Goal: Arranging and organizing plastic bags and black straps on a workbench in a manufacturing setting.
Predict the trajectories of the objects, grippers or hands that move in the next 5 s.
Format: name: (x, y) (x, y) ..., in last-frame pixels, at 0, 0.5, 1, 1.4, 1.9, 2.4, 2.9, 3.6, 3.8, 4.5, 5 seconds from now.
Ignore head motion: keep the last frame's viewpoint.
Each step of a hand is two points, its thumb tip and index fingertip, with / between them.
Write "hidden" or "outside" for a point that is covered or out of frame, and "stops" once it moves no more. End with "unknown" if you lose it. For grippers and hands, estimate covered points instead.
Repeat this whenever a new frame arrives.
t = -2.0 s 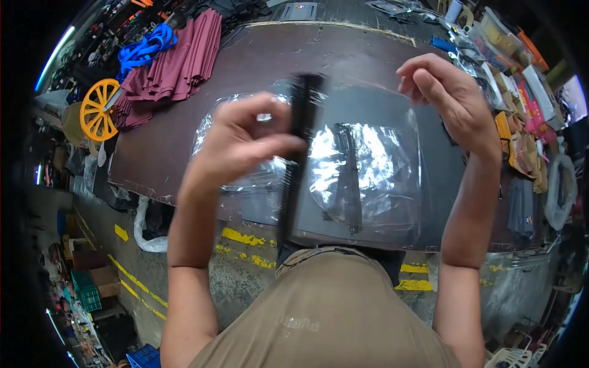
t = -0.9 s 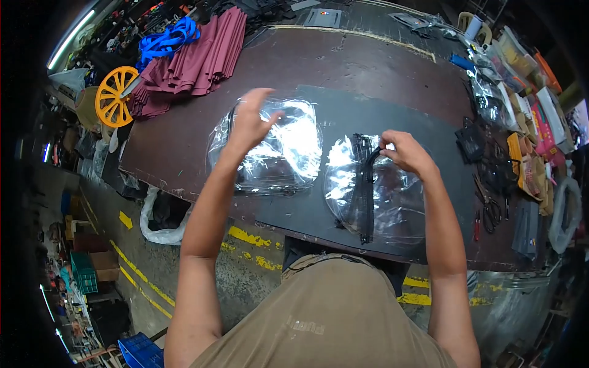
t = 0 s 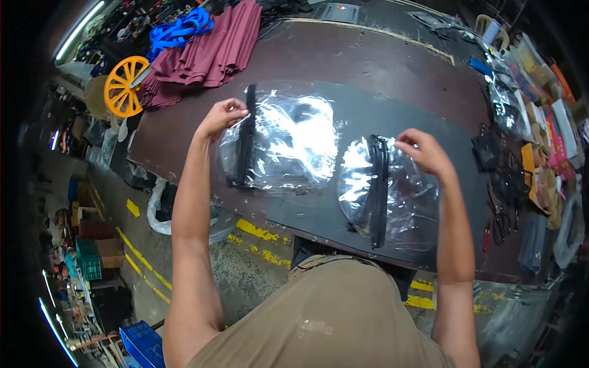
clear plastic bag with black zipper: (391, 193) (394, 192) (427, 225) (336, 141) (281, 144) (281, 145) hidden hidden hidden hidden hidden
clear plastic bag with black zipper: hidden hidden hidden (395, 198) (393, 192) (399, 202) (376, 157) (283, 143) (284, 143) hidden hidden
clear plastic bag with black zipper: hidden hidden hidden hidden hidden hidden (399, 198) (393, 191) (394, 195) (324, 145) (282, 145)
left hand: (248, 112)/(245, 111) (246, 117)/(234, 104) (397, 254)/(424, 188) (288, 110)/(287, 103) (253, 121)/(248, 118) (297, 123)/(288, 97) (312, 139)/(317, 129) (247, 125)/(245, 123) (244, 120)/(227, 99) (266, 107)/(270, 98) (248, 119)/(248, 114)
right hand: (398, 144)/(400, 142) (391, 157)/(390, 150) (442, 204)/(442, 197) (469, 121)/(471, 112) (379, 157)/(377, 145) (405, 177)/(410, 172) (467, 106)/(464, 95) (389, 148)/(392, 142) (404, 161)/(408, 154) (461, 146)/(470, 119) (393, 214)/(397, 198)

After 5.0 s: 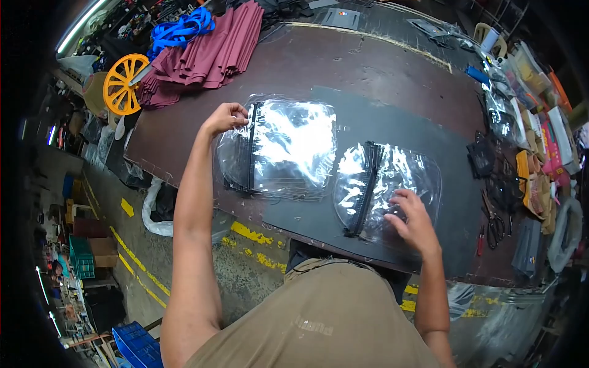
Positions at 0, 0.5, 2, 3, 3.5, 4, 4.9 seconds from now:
stack of clear zippered plastic bags: (387, 193) (389, 196) (394, 201) stops
clear plastic bag with black zipper: hidden hidden (397, 201) (412, 207) (301, 142) (288, 147) (281, 146)
left hand: (247, 122)/(246, 117) (241, 121)/(240, 116) (394, 265)/(410, 245) (428, 201)/(432, 195) (285, 75)/(282, 66) (309, 117)/(302, 104) (427, 189)/(436, 171)
right hand: (388, 219)/(393, 203) (368, 235)/(377, 216) (436, 192)/(438, 183) (445, 205)/(446, 193) (444, 188)/(445, 183) (441, 194)/(445, 185) (442, 179)/(441, 175)

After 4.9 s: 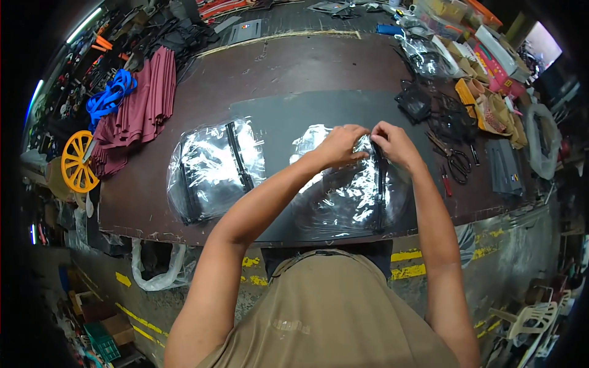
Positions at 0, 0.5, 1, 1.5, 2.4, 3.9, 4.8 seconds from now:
clear plastic bag with black zipper: (350, 182) (350, 183) (350, 183) (349, 182) (162, 181) (173, 147) (223, 166)
left hand: (365, 155)/(368, 134) (372, 151)/(370, 135) (377, 151)/(378, 136) (369, 157)/(372, 146) (75, 150)/(85, 131) (112, 132)/(114, 98) (228, 124)/(210, 122)
right hand: (376, 138)/(375, 136) (385, 156)/(384, 151) (391, 143)/(387, 147) (388, 145)/(387, 152) (387, 157)/(392, 158) (401, 165)/(405, 158) (399, 161)/(404, 157)

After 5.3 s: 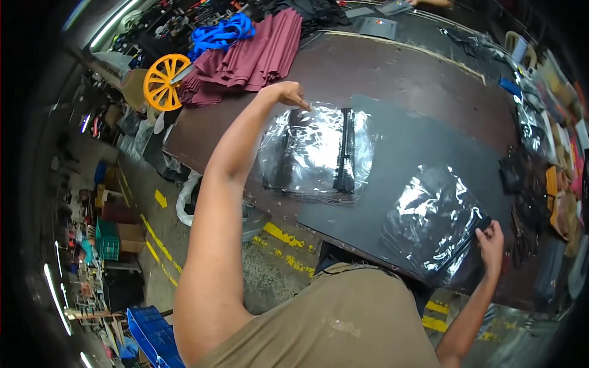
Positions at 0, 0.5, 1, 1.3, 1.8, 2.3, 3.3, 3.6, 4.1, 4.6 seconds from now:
clear plastic bag with black zipper: (434, 225) (436, 224) (453, 226) (453, 236) (319, 143) (327, 152) (323, 150) stops
left hand: (310, 111)/(297, 104) (322, 109)/(303, 100) (406, 143)/(413, 117) (450, 210)/(455, 197) (331, 95)/(321, 91) (337, 105)/(319, 104) (449, 217)/(459, 200) (464, 216)/(476, 197) (466, 215)/(470, 204) (462, 219)/(465, 208)
right hand: (479, 230)/(484, 226) (478, 230)/(483, 229) (474, 227)/(479, 220) (491, 251)/(493, 225) (486, 223)/(479, 221) (480, 226)/(483, 222) (470, 218)/(482, 209) (472, 218)/(480, 210) (483, 209)/(479, 211) (477, 226)/(467, 225)

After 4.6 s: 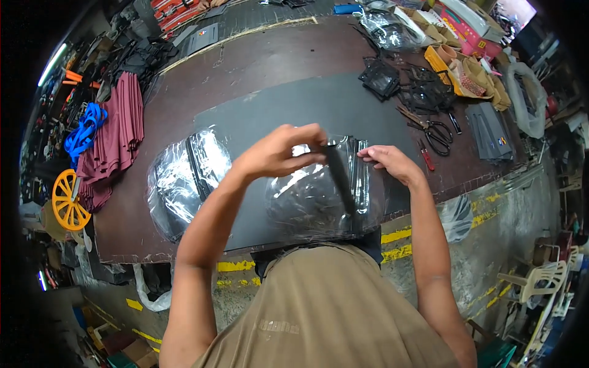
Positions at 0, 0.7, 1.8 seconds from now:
clear plastic bag with black zipper: (320, 186) (153, 184) (187, 186)
left hand: (323, 160)/(320, 148) (133, 134)/(136, 122) (336, 164)/(344, 146)
right hand: (369, 150)/(361, 155) (360, 159)/(363, 139) (347, 151)/(347, 148)

